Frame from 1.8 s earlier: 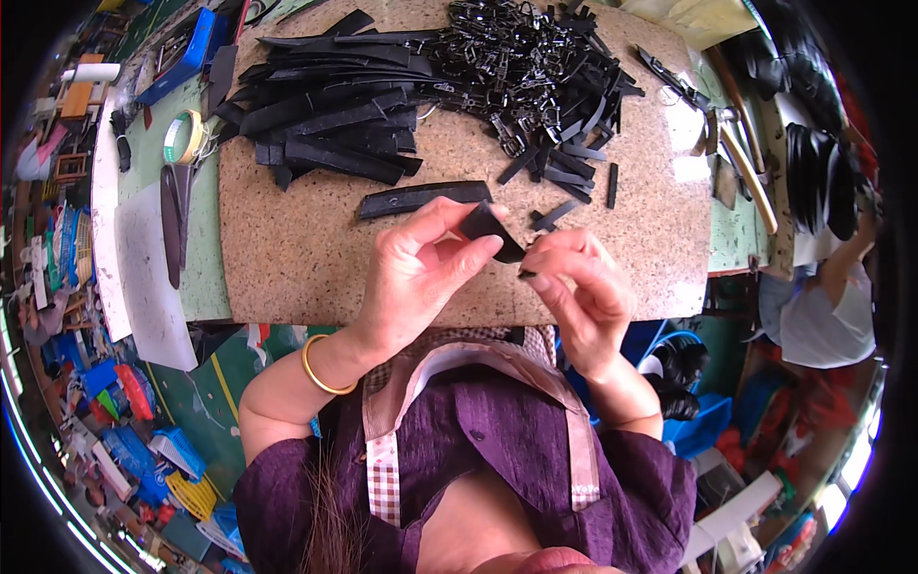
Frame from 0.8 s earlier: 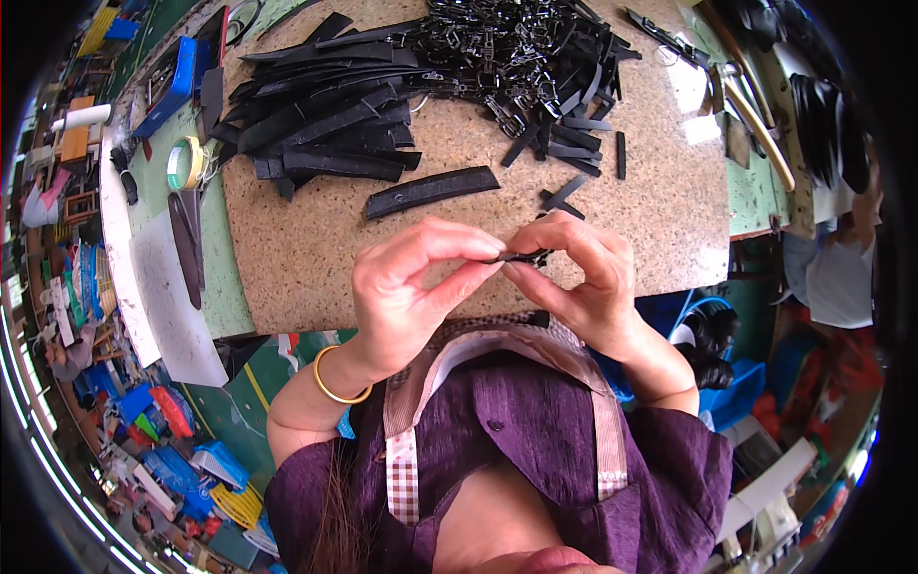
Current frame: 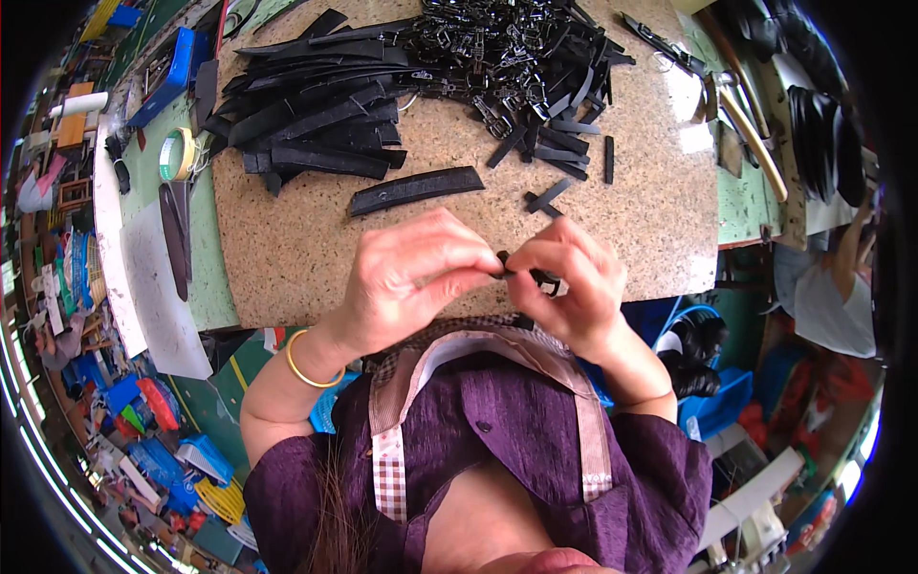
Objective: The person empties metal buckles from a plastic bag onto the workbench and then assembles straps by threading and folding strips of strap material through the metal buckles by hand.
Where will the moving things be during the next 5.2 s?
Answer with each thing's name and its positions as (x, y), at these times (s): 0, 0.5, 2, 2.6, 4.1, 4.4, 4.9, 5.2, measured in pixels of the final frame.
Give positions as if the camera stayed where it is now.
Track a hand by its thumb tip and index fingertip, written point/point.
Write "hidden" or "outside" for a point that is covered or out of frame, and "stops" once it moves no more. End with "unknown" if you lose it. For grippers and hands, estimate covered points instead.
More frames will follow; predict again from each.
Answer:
black strap with metal buckle: (525, 273) (500, 304) (531, 223) (630, 94) (629, 42) stops
metal buckle: hidden hidden hidden hidden (488, 199) (460, 235) (494, 268) (494, 260)
narrow black strip: (549, 194) (549, 194) (549, 194) (549, 194) (498, 228) (523, 248) (493, 238) (499, 236)
left hand: (489, 282)/(492, 265) (476, 296)/(492, 281) (462, 200)/(467, 206) (456, 145)/(473, 152) (461, 190)/(472, 162) (419, 217)/(423, 196) (478, 262)/(477, 248) (482, 266)/(480, 251)
right hand: (514, 267)/(510, 259) (516, 295)/(510, 291) (574, 257)/(554, 250) (665, 111)/(639, 112) (503, 239)/(511, 226) (521, 264)/(524, 245) (507, 258)/(507, 242) (506, 255)/(507, 237)

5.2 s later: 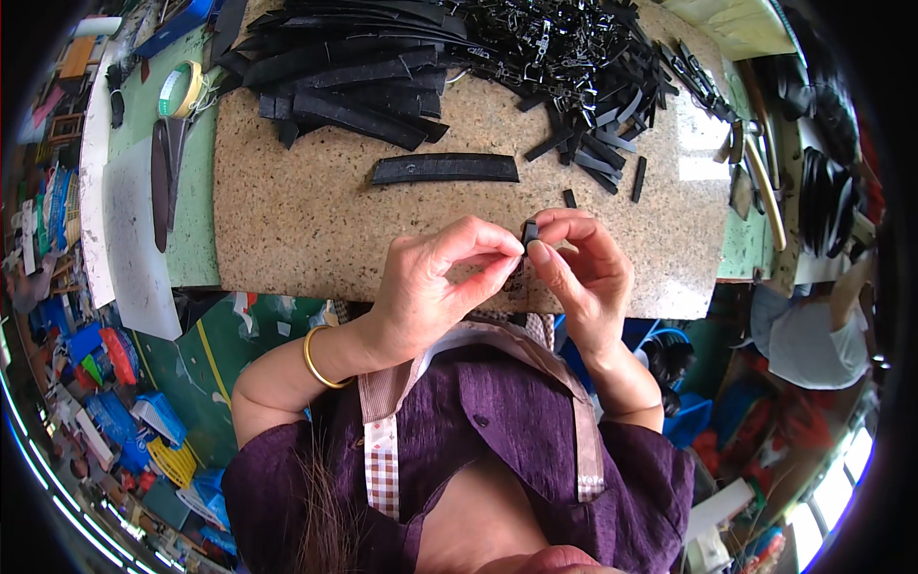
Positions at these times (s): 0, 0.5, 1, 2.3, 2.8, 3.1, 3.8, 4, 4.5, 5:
wide black strap strip: (445, 168) (445, 168) (467, 216) (519, 205) (471, 226) (468, 226) (474, 235) (494, 247) (507, 277) (480, 306)
metal buckle: (522, 255) (518, 259) (501, 266) (533, 271) (497, 263) (491, 248) (520, 256) (524, 257) (519, 283) hidden
narrow black strip: (529, 232) (535, 234) (500, 259) (522, 229) (495, 260) (480, 246) hidden hidden hidden hidden
left hand: (508, 260)/(510, 245) (483, 245)/(491, 224) (430, 232)/(437, 195) (481, 292)/(480, 260) (457, 229)/(455, 200) (447, 223)/(444, 201) (455, 248)/(448, 204) (458, 245)/(456, 220) (452, 292)/(455, 267) (451, 295)/(463, 280)
right hand: (534, 253)/(538, 235) (542, 244)/(536, 227) (506, 268)/(502, 250) (530, 238)/(524, 223) (513, 261)/(513, 248) (481, 261)/(512, 233) (484, 253)/(500, 228) (483, 252)/(494, 238) (487, 261)/(490, 248) (485, 303)/(486, 305)

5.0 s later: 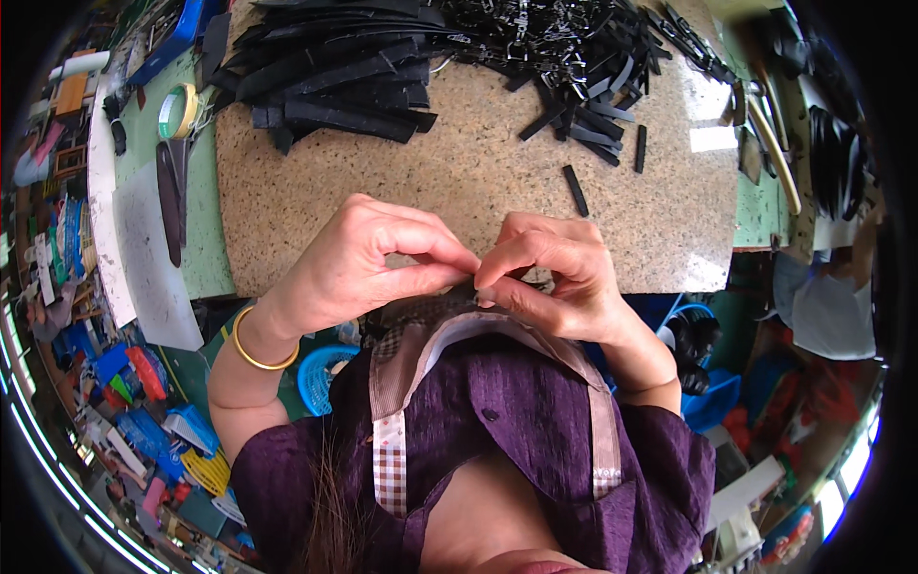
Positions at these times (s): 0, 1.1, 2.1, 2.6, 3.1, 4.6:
wide black strap strip: (482, 290) (549, 205) (467, 195) (508, 191) (516, 206) (524, 232)
metal buckle: hidden (531, 203) (492, 199) (537, 213) (546, 220) (536, 256)
narrow black strip: (575, 189) (575, 189) (555, 201) (545, 207) (558, 203) (531, 249)
left hand: (454, 281)/(465, 265) (531, 276)/(530, 260) (479, 178)/(493, 169) (525, 212)/(524, 184) (538, 229)/(534, 196) (507, 244)/(509, 216)
right hand: (488, 287)/(487, 289) (584, 209)/(601, 164) (588, 175)/(589, 168) (564, 235)/(565, 221) (560, 220)/(566, 199) (535, 249)/(573, 231)

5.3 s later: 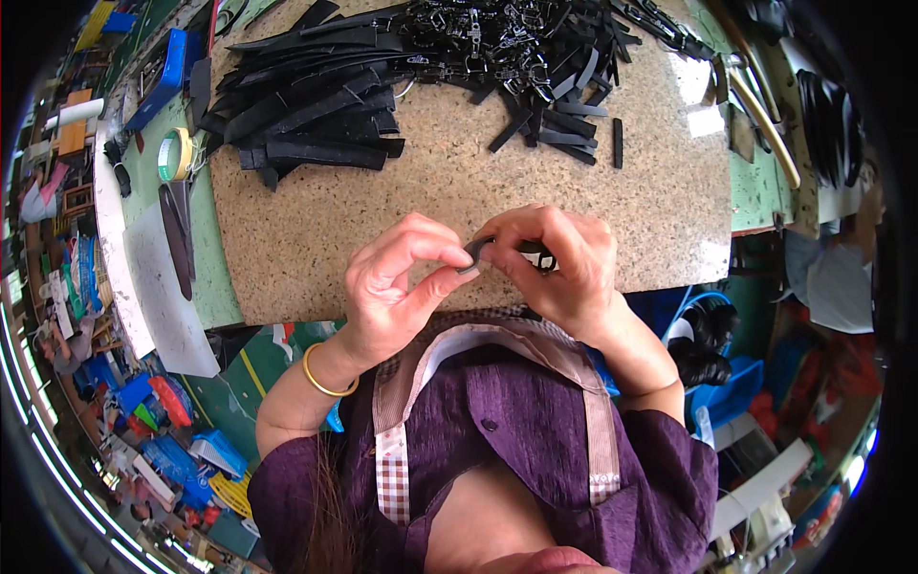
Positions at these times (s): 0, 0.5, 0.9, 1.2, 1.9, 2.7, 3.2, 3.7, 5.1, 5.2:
wide black strap strip: (483, 248) (488, 261) (478, 298) (478, 284) (496, 279) (552, 210) (692, 55) (683, 78) stops
metal buckle: (542, 260) (527, 270) (546, 291) hidden hidden (556, 211) (696, 54) (692, 73) hidden hidden
narrow black strip: (508, 132) (508, 132) (508, 132) (508, 132) (508, 132) (508, 132) (508, 132) hidden (456, 226) (456, 216)
left hand: (472, 276)/(466, 261) (477, 270)/(471, 255) (461, 291)/(479, 279) (453, 283)/(474, 268) (479, 283)/(487, 262) (483, 168)/(494, 149) (442, 109)/(456, 96) (491, 88)/(509, 70) (434, 205)/(437, 195) (451, 212)/(444, 199)
right hand: (487, 249)/(499, 224) (491, 260)/(496, 241) (498, 296)/(493, 293) (516, 287)/(502, 261) (513, 298)/(500, 276) (604, 227)/(591, 228) (712, 54)/(725, 46) (538, 177)/(526, 154) (504, 243)/(485, 224) (502, 240)/(485, 220)

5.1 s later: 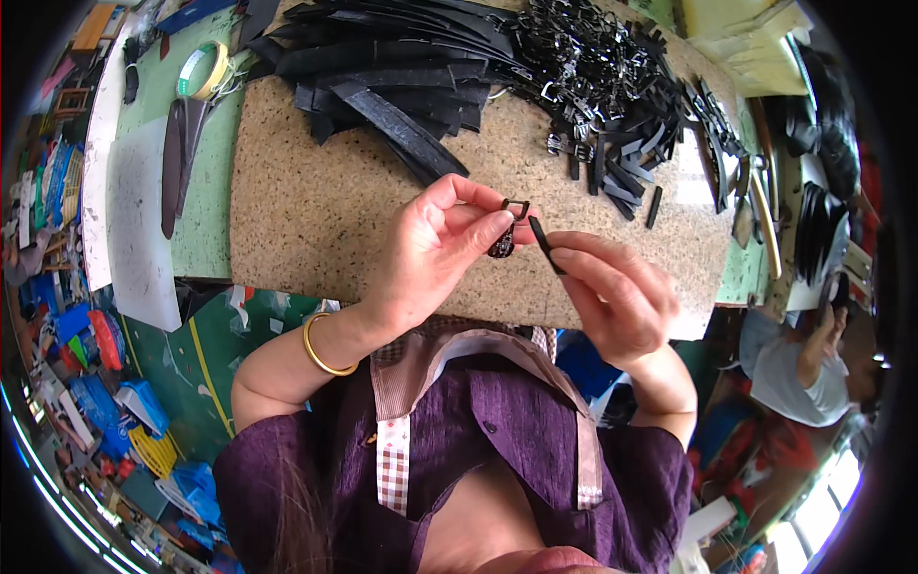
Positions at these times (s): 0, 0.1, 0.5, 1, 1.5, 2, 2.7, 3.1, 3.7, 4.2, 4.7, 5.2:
metal buckle: (508, 230) (517, 239) (520, 237) (528, 246) (540, 235) (542, 225) (530, 204) (500, 254) (559, 280) (544, 280) (545, 280) hidden
narrow black strip: (545, 244) (537, 233) (537, 240) (543, 236) (564, 212) (568, 188) (566, 160) (496, 253) (531, 261) (519, 273) (520, 270) hidden
wide black strap strip: (399, 126) (399, 126) (399, 126) (399, 126) (414, 150) (408, 160) (518, 179) (482, 220) (514, 255) (508, 259) (505, 259) (523, 275)
wide black strap strip: (390, 141) (390, 141) (390, 141) (390, 141) (390, 141) (402, 164) (488, 244) (458, 211) (405, 155) stops
left hand: (503, 214)/(503, 205) (517, 226)/(511, 211) (516, 228)/(512, 215) (523, 258)/(520, 239) (357, 135)/(381, 110) (355, 142)/(377, 121) (444, 192)/(462, 165) (469, 211)/(468, 145) (489, 228)/(489, 219) (487, 262)/(490, 242) (491, 273)/(490, 242) (491, 267)/(504, 249)
right hand: (563, 268)/(563, 249) (554, 264)/(556, 244) (550, 271)/(553, 250) (547, 250)/(546, 235) (569, 224)/(564, 205) (577, 196)/(566, 187) (565, 178)/(558, 161) (505, 260)/(504, 243) (526, 271)/(546, 244) (517, 281)/(546, 269) (514, 278)/(543, 265) (509, 277)/(526, 265)

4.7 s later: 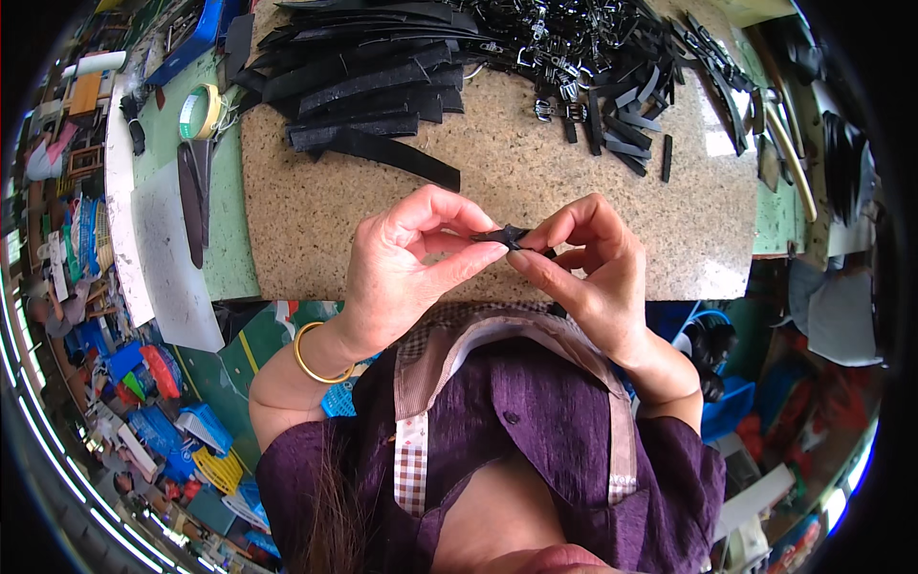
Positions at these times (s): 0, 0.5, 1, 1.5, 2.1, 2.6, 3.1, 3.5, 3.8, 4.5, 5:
metal buckle: (551, 254) hidden hidden hidden (500, 285) (520, 233) (538, 181) (515, 194) (517, 202) (519, 208) (545, 229)
narrow black strip: (518, 247) hidden hidden hidden (491, 266) (522, 243) (551, 221) hidden hidden hidden hidden
wide black strap strip: (508, 238) (528, 251) (529, 260) (517, 292) (510, 286) (524, 289) (511, 174) (494, 187) (496, 193) (495, 202) (522, 201)
narrow black strip: hidden hidden hidden hidden hidden hidden hidden hidden hidden (591, 133) (565, 207)
left hand: (493, 254)/(485, 223) (492, 248)/(497, 229) (507, 247)/(512, 233) (501, 291)/(515, 280) (472, 265)/(484, 255) (502, 275)/(517, 262) (514, 179)/(548, 164) (498, 170)/(522, 161) (509, 185)/(520, 172) (507, 194)/(513, 185) (542, 215)/(544, 191)
right hand: (519, 257)/(548, 238) (513, 256)/(527, 241) (536, 250)/(538, 237) (531, 292)/(531, 284) (534, 294)/(522, 268) (549, 301)/(535, 280) (570, 228)/(575, 205) (610, 110)/(604, 106) (613, 129)/(604, 110) (609, 131)/(609, 123) (575, 230)/(579, 211)

